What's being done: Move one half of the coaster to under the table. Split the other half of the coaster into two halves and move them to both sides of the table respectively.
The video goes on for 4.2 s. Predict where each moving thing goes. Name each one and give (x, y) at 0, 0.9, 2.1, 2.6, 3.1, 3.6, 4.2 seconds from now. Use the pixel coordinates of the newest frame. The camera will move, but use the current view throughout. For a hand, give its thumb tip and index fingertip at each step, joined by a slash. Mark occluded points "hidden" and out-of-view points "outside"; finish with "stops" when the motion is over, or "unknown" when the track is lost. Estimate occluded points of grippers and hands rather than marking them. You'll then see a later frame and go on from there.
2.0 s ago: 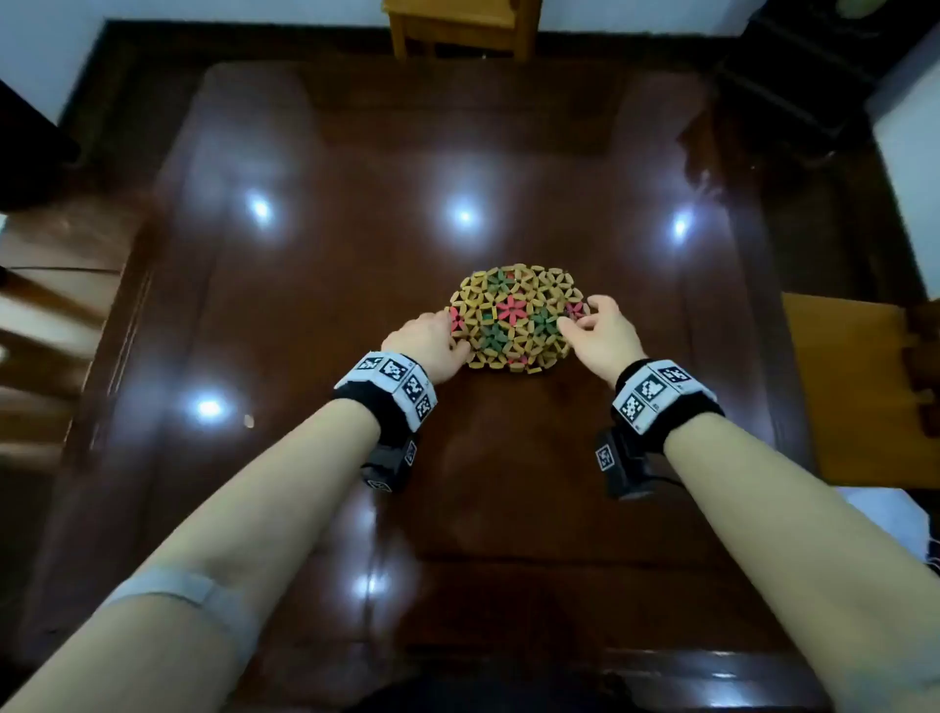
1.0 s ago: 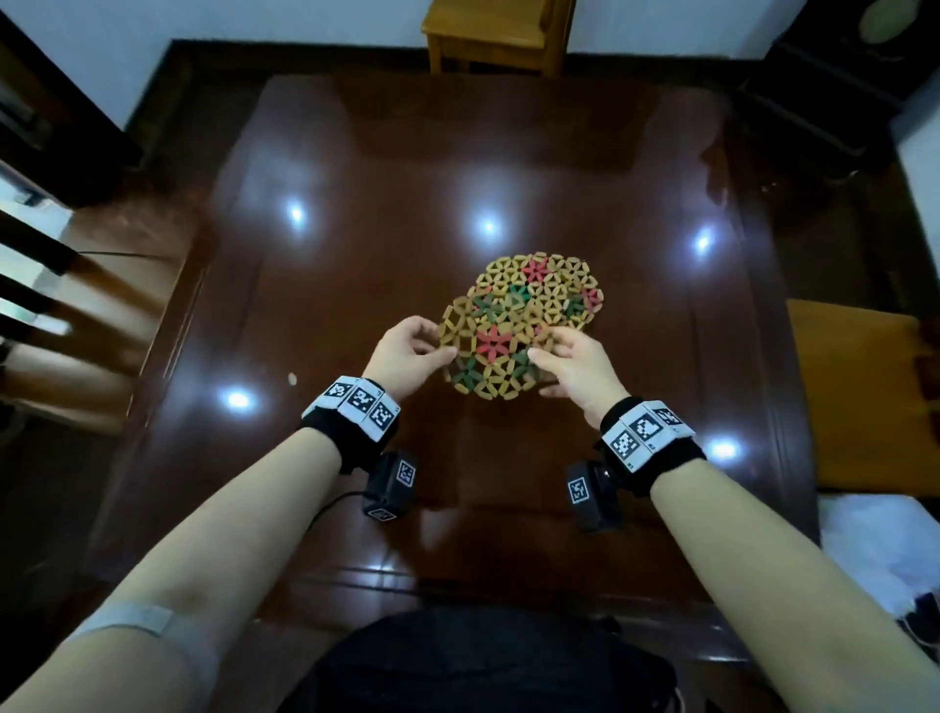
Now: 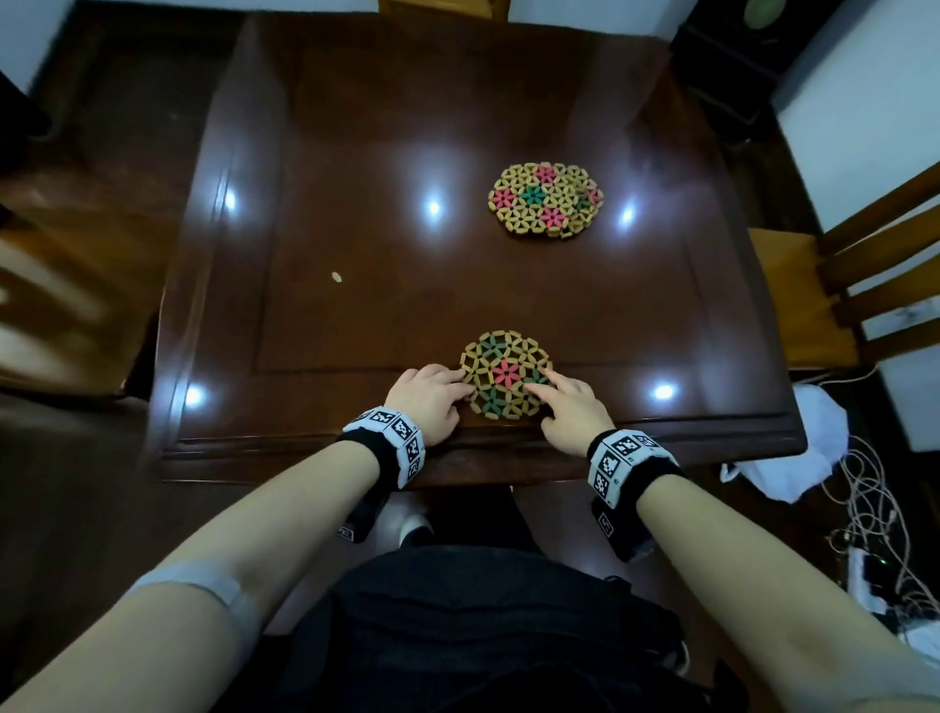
woven coaster with green center: (536, 197) (536, 197) (534, 204) (502, 212) (444, 192) (315, 260) (268, 276)
left hand: (455, 401)/(476, 379) (456, 411)/(480, 384) (518, 204)/(482, 189) (489, 200)/(477, 189) (423, 188)/(416, 168) (259, 265)/(252, 235) (206, 241)/(220, 242)
right hand: (552, 419)/(526, 383) (550, 420)/(530, 386) (576, 185)/(612, 207) (534, 204)/(552, 200) (497, 180)/(500, 189) (341, 264)/(339, 262) (299, 276)/(309, 278)

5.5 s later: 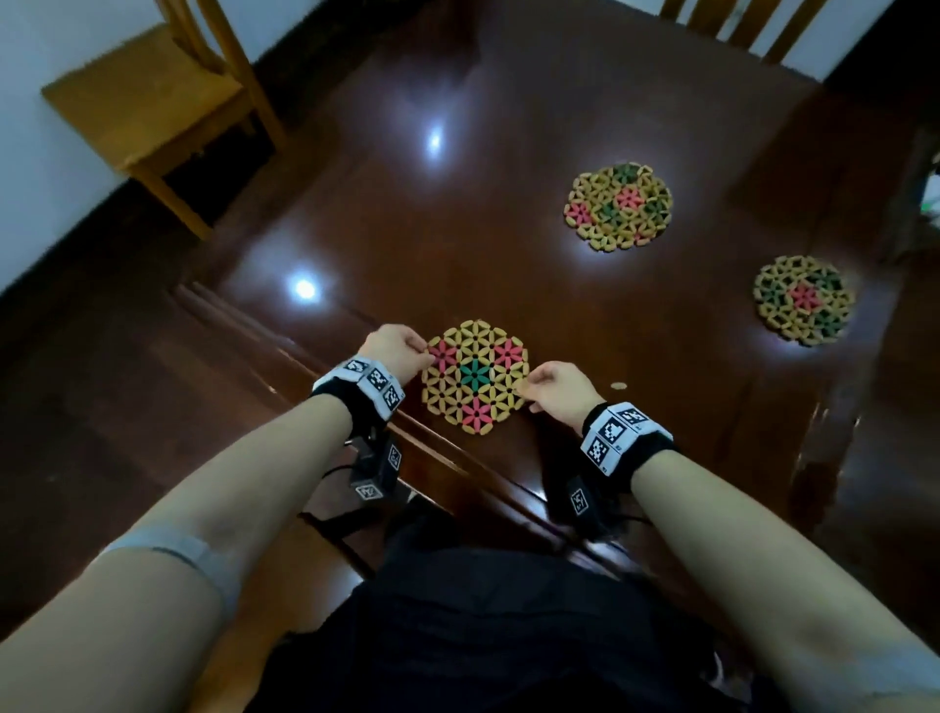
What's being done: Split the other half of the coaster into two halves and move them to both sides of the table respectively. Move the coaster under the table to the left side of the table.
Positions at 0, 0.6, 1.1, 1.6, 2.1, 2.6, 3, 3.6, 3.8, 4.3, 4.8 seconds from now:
round woven coaster with pink center: (629, 200) (629, 200) (629, 200) (629, 200) (629, 200) (629, 200) (618, 204) (583, 252) (575, 256) (529, 208) (374, 221)
woven coaster with green center: (608, 215) (608, 215) (608, 215) (608, 215) (608, 215) (608, 215) (608, 215) (560, 265) (552, 264) (559, 259) (559, 259)
left hand: (437, 353)/(429, 349) (435, 372)/(436, 333) (435, 397)/(472, 348) (433, 400)/(475, 355) (452, 378)/(481, 322) (511, 260)/(517, 235) (523, 248)/(527, 228) (536, 264)/(536, 226) (530, 267)/(530, 226) (471, 215)/(476, 218) (347, 202)/(330, 197)
right hand: (514, 383)/(518, 384) (500, 391)/(521, 348) (475, 416)/(503, 365) (473, 422)/(503, 371) (476, 407)/(508, 359) (594, 278)/(618, 245) (587, 251)/(598, 227) (590, 249)/(629, 247) (601, 242)/(625, 237) (546, 195)/(569, 176) (383, 210)/(388, 214)

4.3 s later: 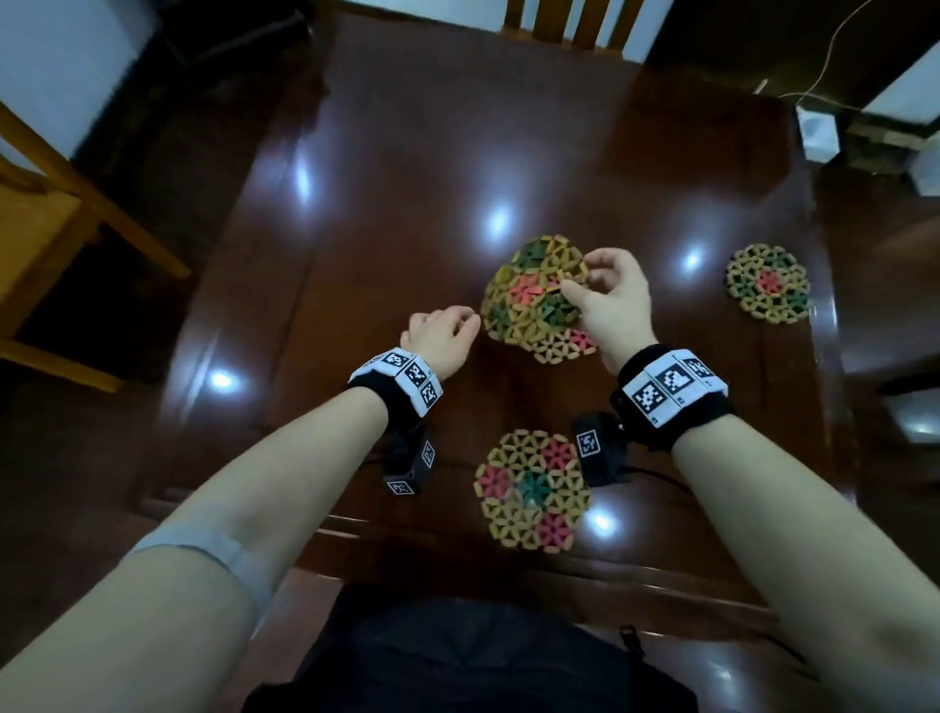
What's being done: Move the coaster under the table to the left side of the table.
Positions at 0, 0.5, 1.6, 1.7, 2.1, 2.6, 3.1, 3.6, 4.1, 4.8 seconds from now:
round woven coaster with pink center: (530, 290) (360, 354) (33, 352) (35, 345) (121, 270) (232, 218) (312, 192) (324, 200) (306, 199) (310, 202)
left hand: (474, 315)/(469, 309) (337, 347)/(314, 348) outside outside/(3, 319) (100, 232)/(104, 237) (240, 191)/(236, 188) (312, 165)/(342, 166) (314, 180)/(355, 184) (293, 180)/(333, 185) (294, 184)/(337, 191)
right hand: (560, 283)/(580, 261) (388, 347)/(397, 351) (57, 362)/(65, 356) (59, 356)/(68, 351) (143, 290)/(150, 287) (240, 241)/(245, 243) (305, 216)/(327, 225) (298, 221)/(350, 228) (282, 225)/(332, 228) (285, 229)/(335, 230)

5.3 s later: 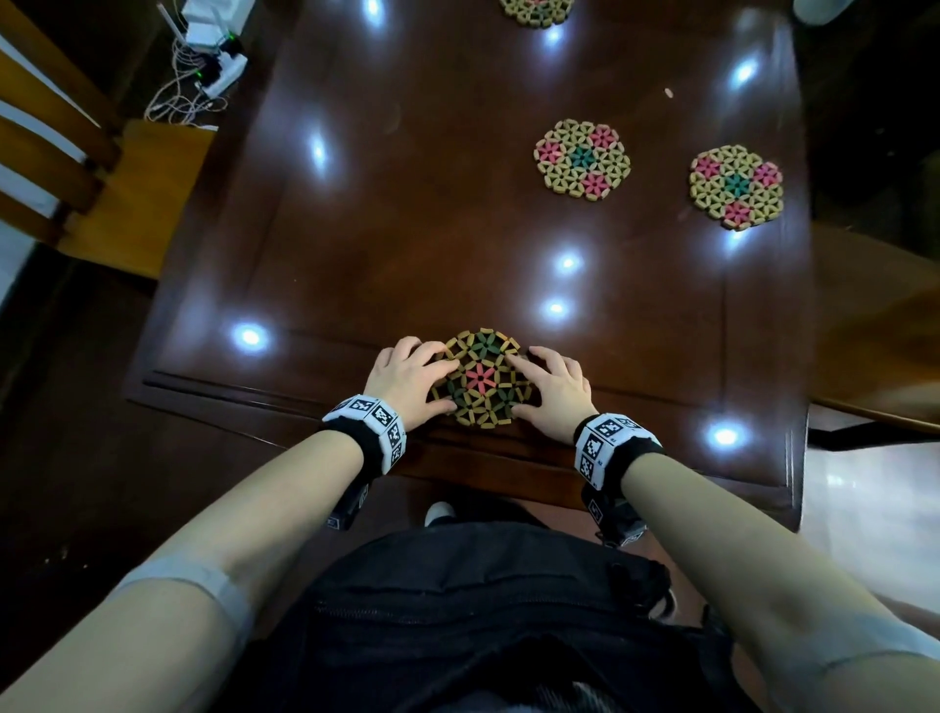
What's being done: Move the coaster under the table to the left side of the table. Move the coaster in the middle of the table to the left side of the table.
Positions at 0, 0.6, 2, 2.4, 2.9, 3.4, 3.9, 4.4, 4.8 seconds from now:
woven coaster with green center: (582, 159) (582, 159) (553, 215) (548, 253) (481, 228) (293, 275) (273, 265) (239, 227) (261, 204)
left hand: (456, 401)/(456, 357) (456, 402)/(456, 358) (502, 198)/(486, 196) (534, 259)/(502, 215) (453, 209)/(432, 176) (233, 248)/(231, 227) (211, 229)/(216, 204) (200, 175)/(220, 153) (234, 152)/(251, 147)
right hand: (514, 405)/(511, 352) (513, 408)/(511, 353) (549, 231)/(548, 234) (555, 252)/(597, 231) (490, 225)/(508, 208) (295, 281)/(296, 262) (273, 261)/(292, 251) (218, 231)/(251, 224) (212, 209)/(272, 217)

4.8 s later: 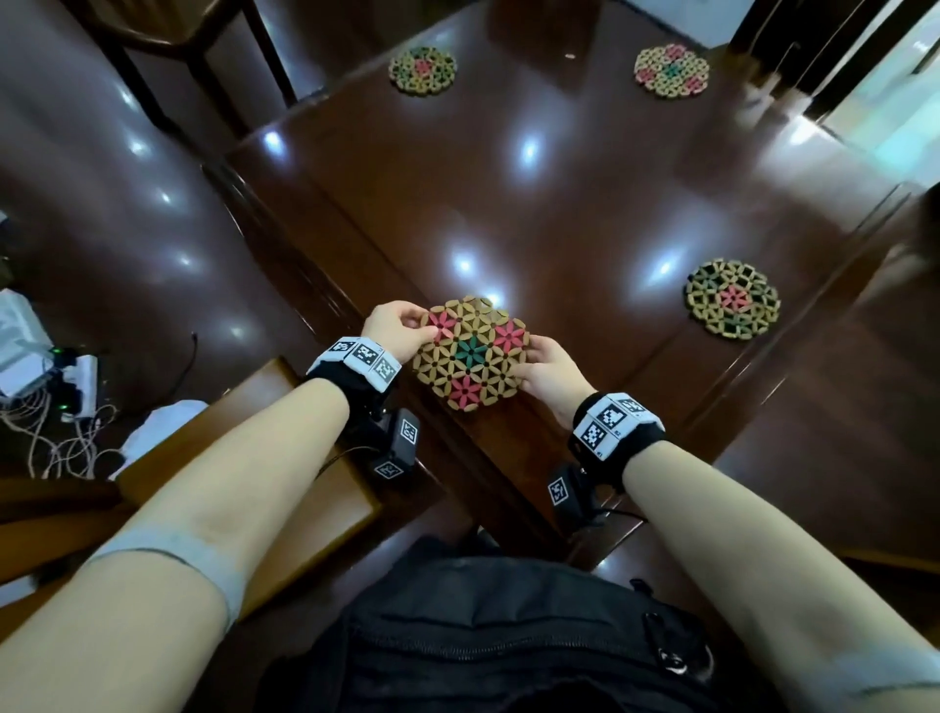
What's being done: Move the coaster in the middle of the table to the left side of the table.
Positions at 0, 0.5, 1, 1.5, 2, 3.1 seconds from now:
woven coaster with green center: (470, 353) (476, 310) (435, 290) (434, 291) (424, 280) (395, 282)
left hand: (436, 329)/(428, 318) (446, 282)/(438, 282) (411, 262)/(409, 252) (411, 279)/(416, 249) (405, 274)/(428, 242) (381, 277)/(412, 240)
right hand: (500, 371)/(510, 343) (511, 334)/(523, 290) (457, 319)/(481, 284) (468, 343)/(468, 308) (437, 315)/(446, 295) (394, 310)/(421, 294)

